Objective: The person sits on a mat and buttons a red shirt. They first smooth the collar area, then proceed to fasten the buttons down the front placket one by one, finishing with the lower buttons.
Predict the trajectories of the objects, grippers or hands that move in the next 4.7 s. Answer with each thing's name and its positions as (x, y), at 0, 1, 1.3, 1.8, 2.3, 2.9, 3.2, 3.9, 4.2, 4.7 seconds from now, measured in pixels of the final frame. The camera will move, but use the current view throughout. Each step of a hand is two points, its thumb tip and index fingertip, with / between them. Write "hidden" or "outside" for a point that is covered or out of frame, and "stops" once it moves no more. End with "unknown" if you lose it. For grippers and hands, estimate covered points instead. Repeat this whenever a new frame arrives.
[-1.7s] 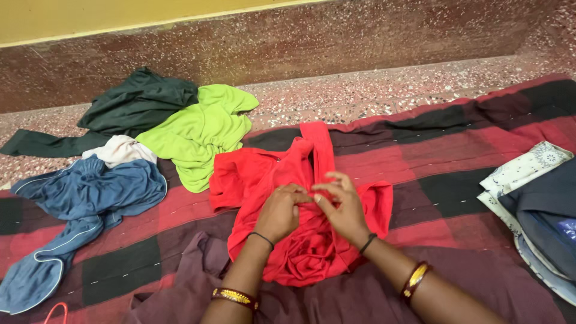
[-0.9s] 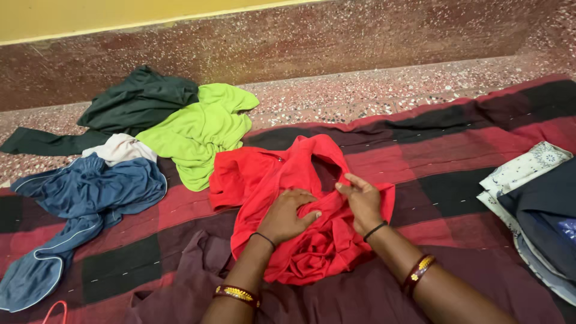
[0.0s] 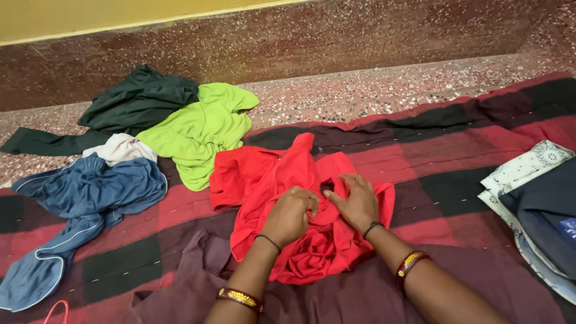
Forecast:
left hand: (300, 213)/(310, 215) (280, 190)/(282, 192) (278, 201)/(277, 198) (315, 198)/(309, 182) (295, 176)/(281, 180) (306, 186)/(303, 178) (310, 184)/(303, 173) (310, 200)/(310, 189) (309, 201)/(309, 188) (313, 198)/(307, 179)
right hand: (329, 195)/(342, 177) (355, 176)/(358, 171) (351, 183)/(350, 175) (330, 201)/(321, 193) (314, 201)/(306, 191) (322, 193)/(322, 183) (326, 187)/(329, 182) (327, 190)/(323, 186) stops

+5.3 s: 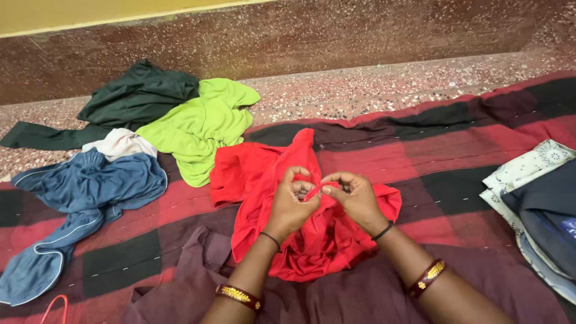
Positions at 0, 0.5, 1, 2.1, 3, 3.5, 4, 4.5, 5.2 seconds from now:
left hand: (319, 196)/(309, 175) (318, 195)/(305, 175) (314, 194)/(302, 172) (316, 195)/(308, 170) (309, 194)/(304, 170) (273, 172)/(270, 158) (269, 191)/(248, 168) (330, 213)/(337, 201) (270, 195)/(260, 168)
right hand: (326, 189)/(322, 182) (324, 190)/(323, 182) (325, 190)/(322, 182) (322, 194)/(320, 188) (319, 199)/(313, 182) (350, 179)/(349, 163) (368, 164)/(376, 142) (333, 194)/(328, 181) (354, 164)/(352, 149)

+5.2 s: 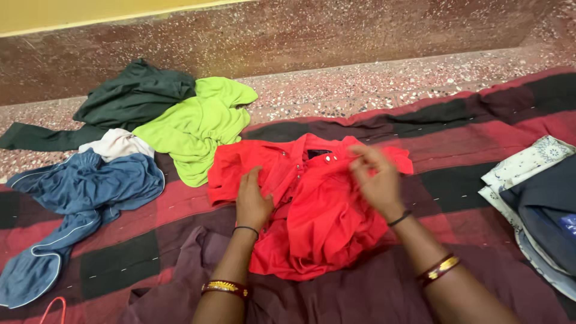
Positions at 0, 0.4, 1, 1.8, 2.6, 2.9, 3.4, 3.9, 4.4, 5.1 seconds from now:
left hand: (269, 194)/(259, 166) (237, 180)/(231, 149) (267, 196)/(272, 178) (289, 198)/(292, 181) (290, 213)/(291, 196) (291, 214)/(292, 196) (292, 214)/(292, 197) (276, 210)/(288, 197) (288, 195)/(290, 187) (292, 188)/(284, 181)
right hand: (353, 162)/(351, 147) (340, 226)/(328, 224) (362, 171)/(348, 159) (343, 189)/(349, 154) (338, 189)/(334, 185) (314, 214)/(329, 184) (344, 187)/(339, 186) (351, 181)/(353, 167) (356, 172)/(356, 166) (363, 173)/(359, 160)

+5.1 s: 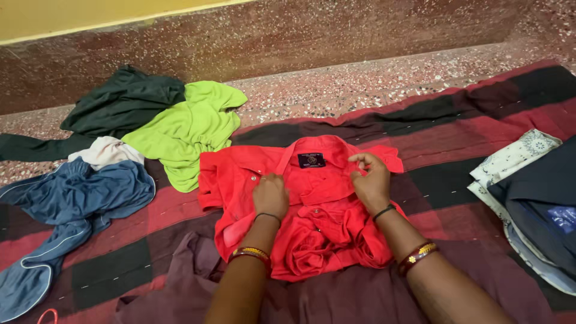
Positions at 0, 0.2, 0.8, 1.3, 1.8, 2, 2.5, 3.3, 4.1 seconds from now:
red button-up shirt: (306, 205) (306, 205) (305, 208) (308, 211) (311, 195) (317, 186) (349, 153) (443, 112) (424, 128)
left hand: (287, 190)/(279, 183) (279, 182)/(277, 183) (253, 153)/(252, 155) (250, 189)/(243, 186) (230, 124)/(221, 131) (234, 87)/(245, 84) (217, 27)/(217, 8) outside (248, 58)/(267, 9)
right hand: (357, 173)/(352, 161) (355, 173)/(352, 155) (347, 185)/(353, 172) (361, 182)/(366, 172) (403, 142)/(405, 139) (419, 111)/(405, 103) (512, 23)/outside outside outside

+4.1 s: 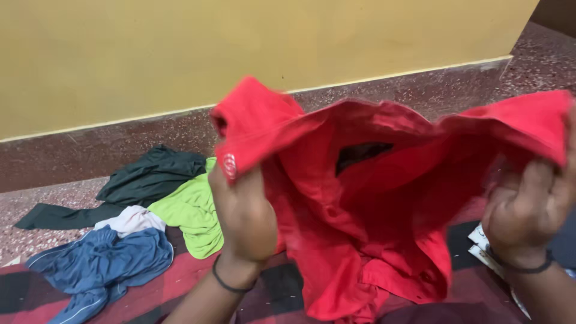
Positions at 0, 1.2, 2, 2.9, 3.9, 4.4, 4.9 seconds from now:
red button-up shirt: (378, 198) (363, 241) (346, 255) (332, 277) (335, 309) (335, 273) (337, 239)
left hand: (260, 156)/(272, 128) (274, 185)/(275, 177) (296, 244)/(271, 212) (275, 228)/(282, 207) (296, 286)/(298, 281) (251, 211)/(261, 216) (310, 196)/(282, 153)
right hand: (528, 156)/(554, 119) (449, 173)/(436, 155) (397, 242)/(403, 212) (383, 235)/(368, 216) (358, 288)/(356, 279) (390, 202)/(385, 204) (375, 201)/(387, 173)

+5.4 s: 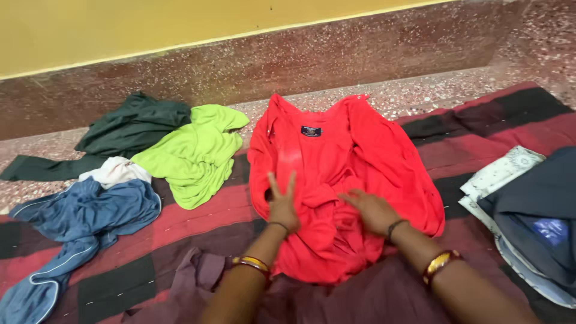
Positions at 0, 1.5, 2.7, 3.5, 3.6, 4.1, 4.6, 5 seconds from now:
red button-up shirt: (335, 187) (336, 194) (326, 193) stops
left hand: (292, 216)/(287, 169) (327, 236)/(330, 236) (267, 197)/(253, 180) (318, 249)/(329, 243) (319, 235)/(326, 231) (290, 205)/(276, 200) (268, 217)/(265, 208) (279, 208)/(268, 195)
right hand: (365, 223)/(341, 194) (358, 211)/(352, 210) (368, 179)/(362, 180) (342, 230)/(330, 228) (339, 228)/(330, 226) (339, 221)/(334, 217) (340, 225)/(334, 220) (340, 226)/(335, 221)

